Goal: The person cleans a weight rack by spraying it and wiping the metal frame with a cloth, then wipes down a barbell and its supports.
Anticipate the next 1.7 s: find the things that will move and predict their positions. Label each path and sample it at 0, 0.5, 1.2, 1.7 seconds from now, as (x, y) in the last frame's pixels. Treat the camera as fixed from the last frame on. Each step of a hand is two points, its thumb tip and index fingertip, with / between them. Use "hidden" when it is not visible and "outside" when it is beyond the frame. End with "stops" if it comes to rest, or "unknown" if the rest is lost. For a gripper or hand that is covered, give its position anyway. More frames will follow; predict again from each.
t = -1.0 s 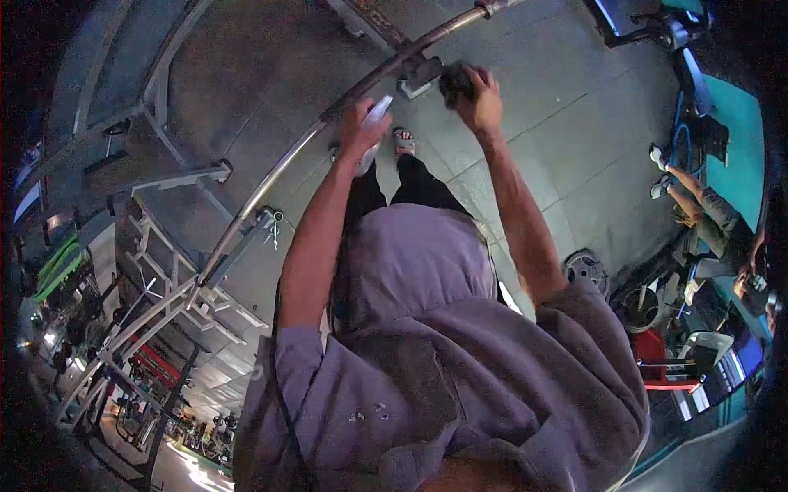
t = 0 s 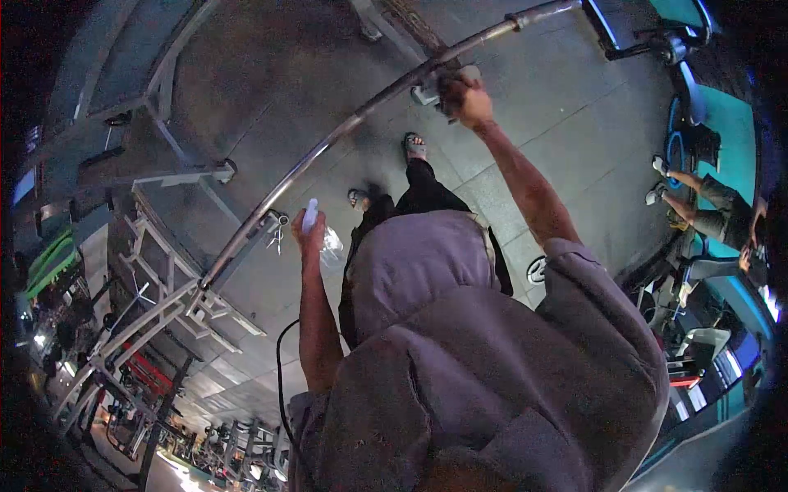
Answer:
dark cleaning cloth: (451, 93) (448, 94) (468, 79) (466, 82)
left hand: (319, 211)/(315, 215) (315, 209)/(311, 211) (322, 195)/(319, 198) (318, 204)/(314, 207)

